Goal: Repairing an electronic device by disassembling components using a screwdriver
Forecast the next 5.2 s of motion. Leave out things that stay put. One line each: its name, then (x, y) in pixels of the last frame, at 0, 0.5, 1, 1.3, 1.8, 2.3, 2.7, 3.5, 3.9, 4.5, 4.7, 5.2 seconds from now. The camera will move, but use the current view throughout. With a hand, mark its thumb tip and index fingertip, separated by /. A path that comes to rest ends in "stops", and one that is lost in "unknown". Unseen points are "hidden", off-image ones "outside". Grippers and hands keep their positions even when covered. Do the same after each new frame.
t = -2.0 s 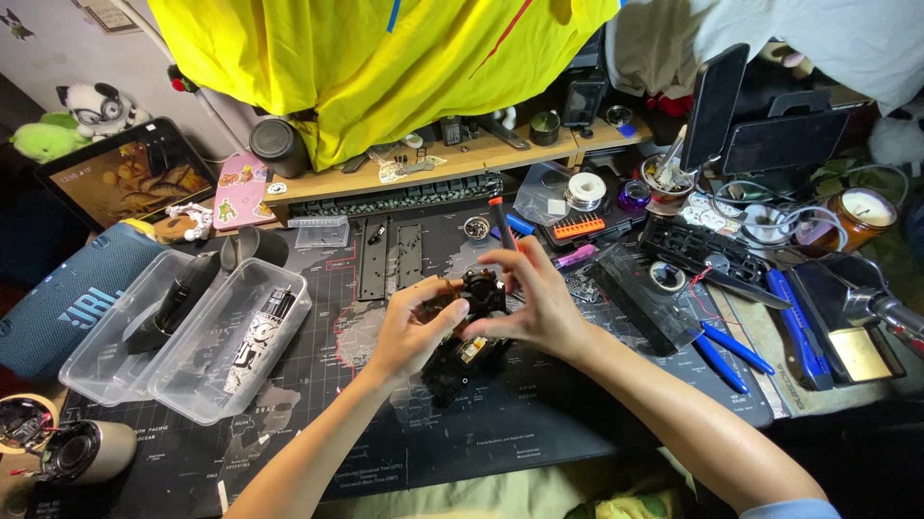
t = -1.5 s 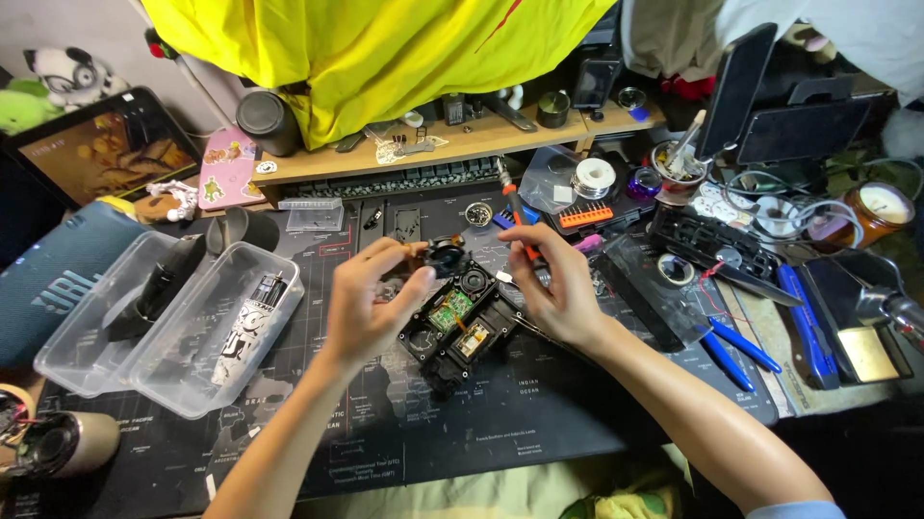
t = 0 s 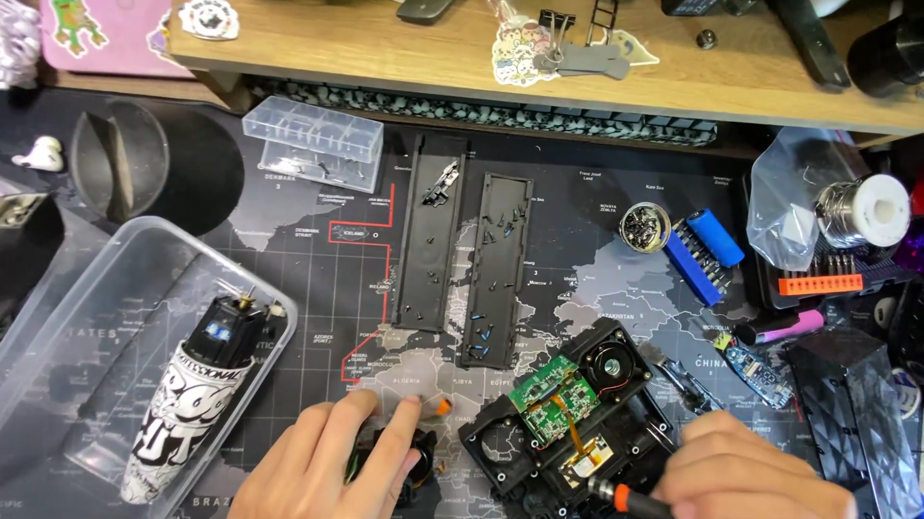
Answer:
orange and black screwdriver: (645, 503) (630, 486) (623, 495) (632, 495) (583, 502) (573, 502) (567, 498) (562, 496) (581, 515) (764, 438) (775, 423) (746, 390)
left hand: (402, 428)/(409, 403) (468, 506)/(453, 426) (459, 458)/(479, 455) (464, 464)/(484, 460) (467, 464)/(480, 468) (462, 466)/(481, 467) (462, 466)/(482, 463) (459, 457)/(476, 462) (470, 484)/(474, 454) (421, 464)/(453, 443) (365, 426)/(427, 402) (379, 397)/(377, 390)
right hand: outside/(664, 512) (635, 502)/(635, 484) outside/(622, 510) (630, 511)/(632, 494) outside/(606, 498) (613, 517)/(602, 503) (599, 493)/(608, 495) (596, 504)/(581, 497) outside (745, 448)/(761, 406) (752, 428)/(764, 382) (727, 396)/(750, 353)

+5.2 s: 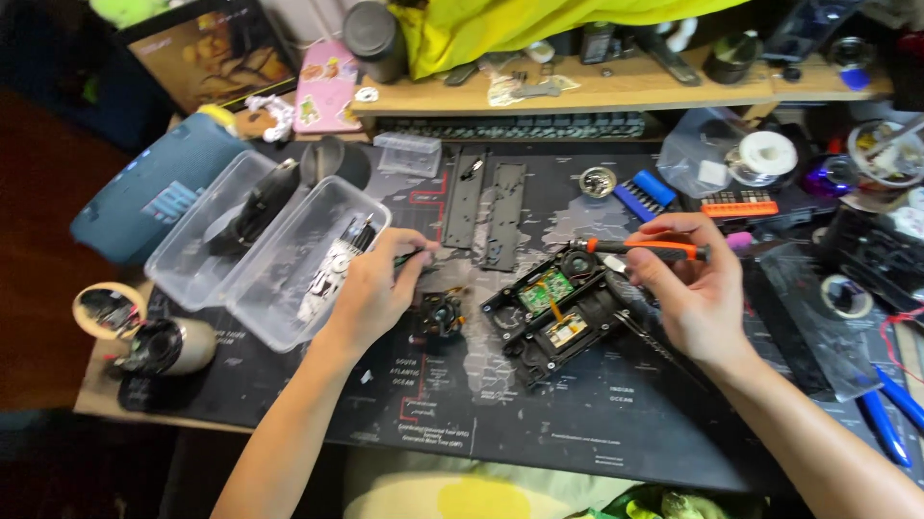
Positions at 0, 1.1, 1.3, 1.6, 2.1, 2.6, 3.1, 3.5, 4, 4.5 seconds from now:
orange and black screwdriver: (645, 248) (644, 253) (625, 251) (627, 251) (635, 245) (637, 245) (692, 232) (691, 225) (691, 224) (689, 216)
tiny green circuit board: (409, 258) (419, 268) (419, 266) (417, 261) (429, 257) (432, 260) (437, 263) (461, 249) hidden hidden
left hand: (427, 255)/(425, 246) (439, 265)/(445, 254) (449, 270)/(453, 252) (442, 267)/(447, 239) (439, 266)/(446, 240) (430, 263)/(451, 250) (437, 288)/(446, 238) (471, 266)/(466, 235) (482, 248)/(469, 227) (519, 268)/(507, 251)
right hand: (630, 250)/(645, 227) (629, 254)/(637, 242) (612, 256)/(620, 242) (615, 251)/(622, 235) (623, 247)/(632, 232) (623, 244)/(633, 228) (691, 215)/(684, 221) (689, 211)/(687, 215) (686, 207)/(679, 211) (689, 210)/(733, 179)

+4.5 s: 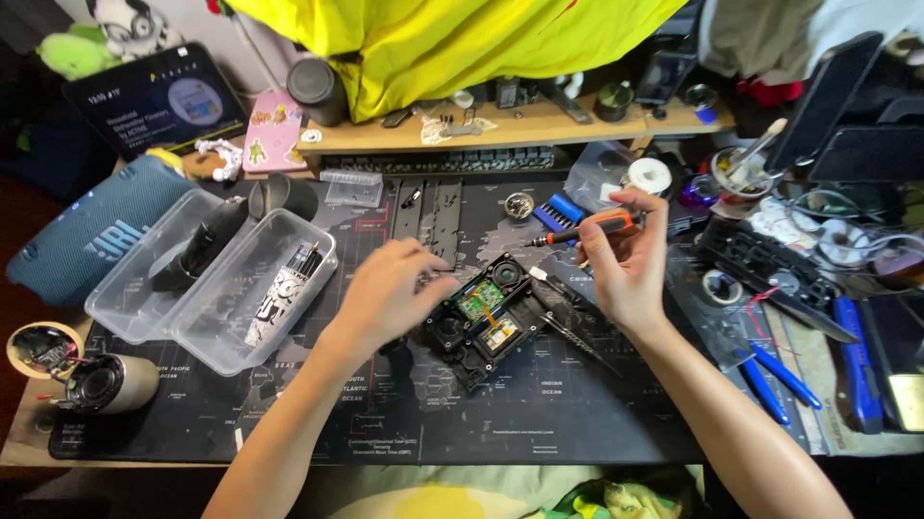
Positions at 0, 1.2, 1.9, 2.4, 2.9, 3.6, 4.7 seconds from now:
orange and black screwdriver: (588, 229) (544, 256) (529, 241) (518, 245) (501, 255) (462, 276) (469, 275)
left hand: (455, 285)/(444, 271) (458, 330)/(458, 283) (456, 291)/(462, 288) (456, 294)/(456, 294) stops
right hand: (586, 224)/(617, 197) (532, 268)/(555, 233) (524, 252)/(544, 204) (515, 256)/(526, 213) (499, 264)/(498, 231) (457, 209)/(468, 244) (459, 241)/(493, 248)

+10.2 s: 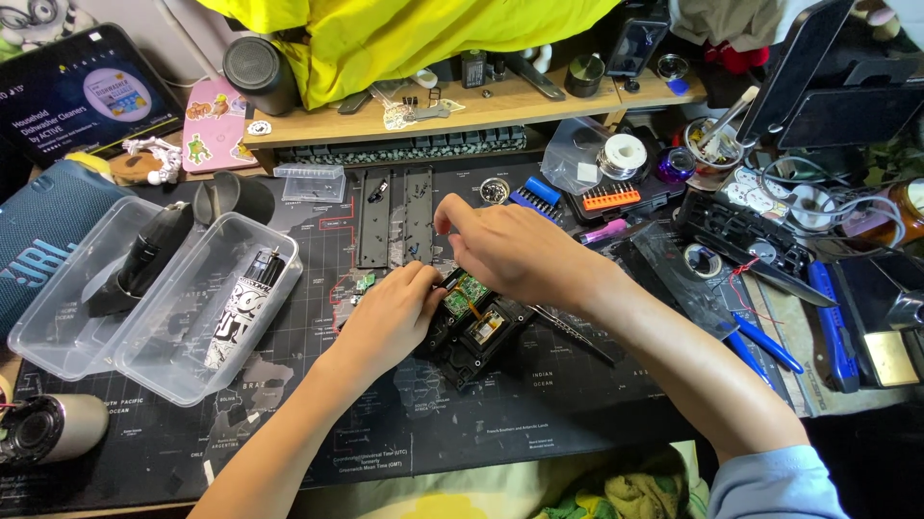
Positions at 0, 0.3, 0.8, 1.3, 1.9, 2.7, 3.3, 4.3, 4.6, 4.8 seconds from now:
orange and black screwdriver: (453, 275) (454, 274) (457, 271) (468, 245) (468, 239) (471, 211) hidden (519, 284) stops
small black lens module with orange ribbon cable: hidden hidden hidden (366, 329) (359, 302) (385, 248) (426, 274) (456, 317) stops
left hand: (443, 291)/(434, 291) (442, 291)/(436, 291) (442, 291)/(434, 292) (368, 272)/(366, 257) (369, 331)/(376, 270) (361, 244)/(401, 210) (404, 272)/(430, 225) (464, 336)/(460, 269) (463, 338)/(459, 268) (458, 330)/(467, 280)
right hand: (459, 241)/(449, 231) (458, 240)/(450, 229) (465, 242)/(449, 230) (457, 244)/(445, 234) (457, 243)/(443, 228) (445, 203)/(459, 197) (468, 274)/(460, 245) (491, 281)/(481, 281) (485, 291)/(478, 293) (478, 299)/(481, 299)

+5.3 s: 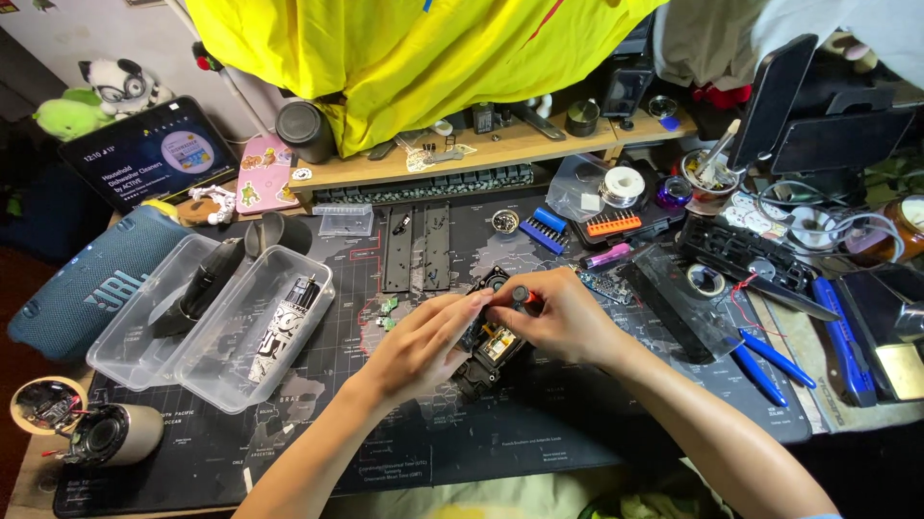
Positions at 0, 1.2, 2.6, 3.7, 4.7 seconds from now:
orange and black screwdriver: (525, 297) (531, 289) (530, 293) (541, 263) (531, 274)
small black lens module with orange ribbon cable: (472, 326) (454, 317) (458, 321) (371, 341) (364, 342)
left hand: (464, 334)/(485, 300) (467, 340)/(464, 277) (479, 351)/(468, 282) (378, 386)/(377, 317) (473, 349)/(470, 298)
right hand: (488, 312)/(486, 314) (496, 311)/(488, 307) (478, 315)/(480, 305) (513, 262)/(501, 264) (505, 294)/(515, 269)

